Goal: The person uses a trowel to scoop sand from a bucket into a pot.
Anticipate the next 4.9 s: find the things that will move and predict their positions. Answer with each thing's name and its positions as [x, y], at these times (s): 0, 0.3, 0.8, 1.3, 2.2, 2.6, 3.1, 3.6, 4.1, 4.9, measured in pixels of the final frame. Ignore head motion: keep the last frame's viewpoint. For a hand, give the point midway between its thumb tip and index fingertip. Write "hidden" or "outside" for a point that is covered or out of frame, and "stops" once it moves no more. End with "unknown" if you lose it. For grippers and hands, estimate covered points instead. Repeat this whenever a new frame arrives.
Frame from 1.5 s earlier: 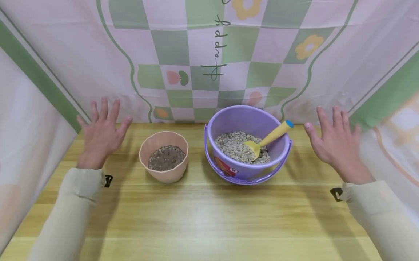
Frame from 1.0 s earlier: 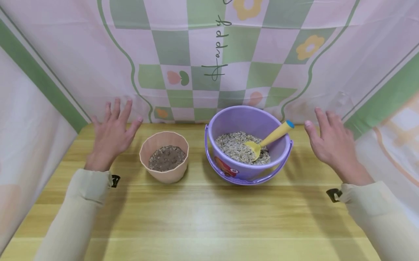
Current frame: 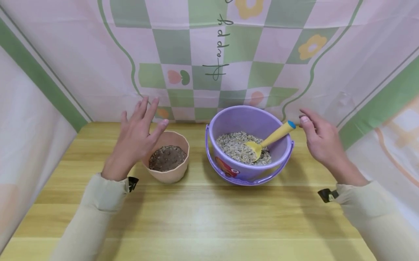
right hand: [310, 112] [305, 113] [297, 116] [287, 123] [284, 127] [280, 129] [277, 135] [273, 135] [273, 135] [275, 131]

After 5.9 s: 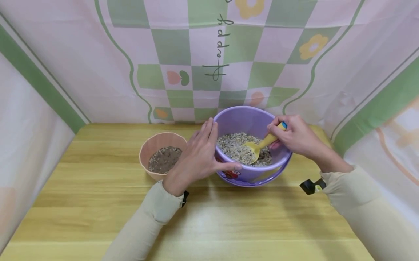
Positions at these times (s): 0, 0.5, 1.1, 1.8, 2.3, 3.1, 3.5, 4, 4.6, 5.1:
right hand: [276, 130] [277, 130] [276, 131] [277, 130] [278, 129] [279, 127] [279, 126] [281, 125] [285, 125] [291, 124]

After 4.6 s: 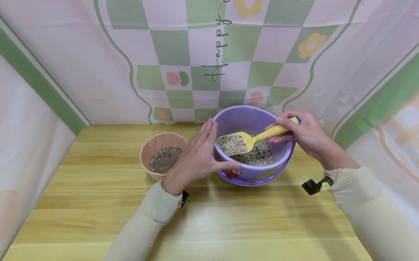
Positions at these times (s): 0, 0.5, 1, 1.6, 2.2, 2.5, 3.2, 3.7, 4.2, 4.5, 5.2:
yellow plastic trowel with blue tip: [261, 136] [263, 135] [266, 134] [271, 131] [274, 126] [272, 126] [259, 125] [245, 128] [235, 130] [227, 131] [213, 133]
right hand: [284, 124] [290, 123] [295, 122] [302, 118] [307, 114] [304, 113] [292, 111] [276, 114] [265, 115] [258, 115] [241, 116]

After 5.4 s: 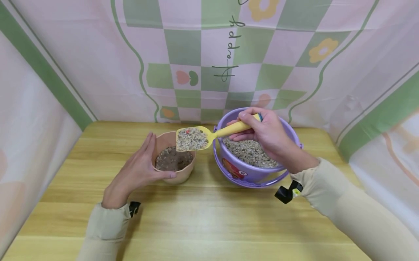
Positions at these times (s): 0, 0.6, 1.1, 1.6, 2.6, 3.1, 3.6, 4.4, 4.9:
yellow plastic trowel with blue tip: [219, 133] [211, 134] [207, 135] [203, 135] [201, 134] [205, 132] [217, 126] [247, 114] [266, 113]
right hand: [246, 118] [235, 117] [228, 118] [222, 118] [217, 122] [222, 121] [238, 113] [275, 101] [296, 102]

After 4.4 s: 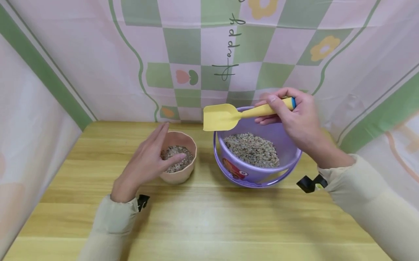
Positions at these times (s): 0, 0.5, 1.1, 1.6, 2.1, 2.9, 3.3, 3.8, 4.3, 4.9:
yellow plastic trowel with blue tip: [247, 114] [267, 113] [278, 119] [281, 126] [282, 131] [287, 133] [287, 133] [288, 132] [286, 135] [281, 138]
left hand: [185, 137] [205, 136] [222, 135] [235, 137] [241, 141] stops
right hand: [275, 100] [297, 102] [306, 110] [307, 114] [304, 120] [305, 121] [303, 121] [302, 119] [300, 123] [295, 125]

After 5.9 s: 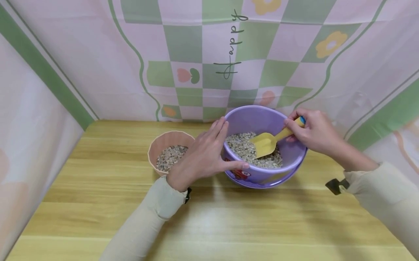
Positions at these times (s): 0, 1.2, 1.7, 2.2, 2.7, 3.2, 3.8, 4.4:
yellow plastic trowel with blue tip: [278, 138] [273, 137] [273, 137] [270, 139] stops

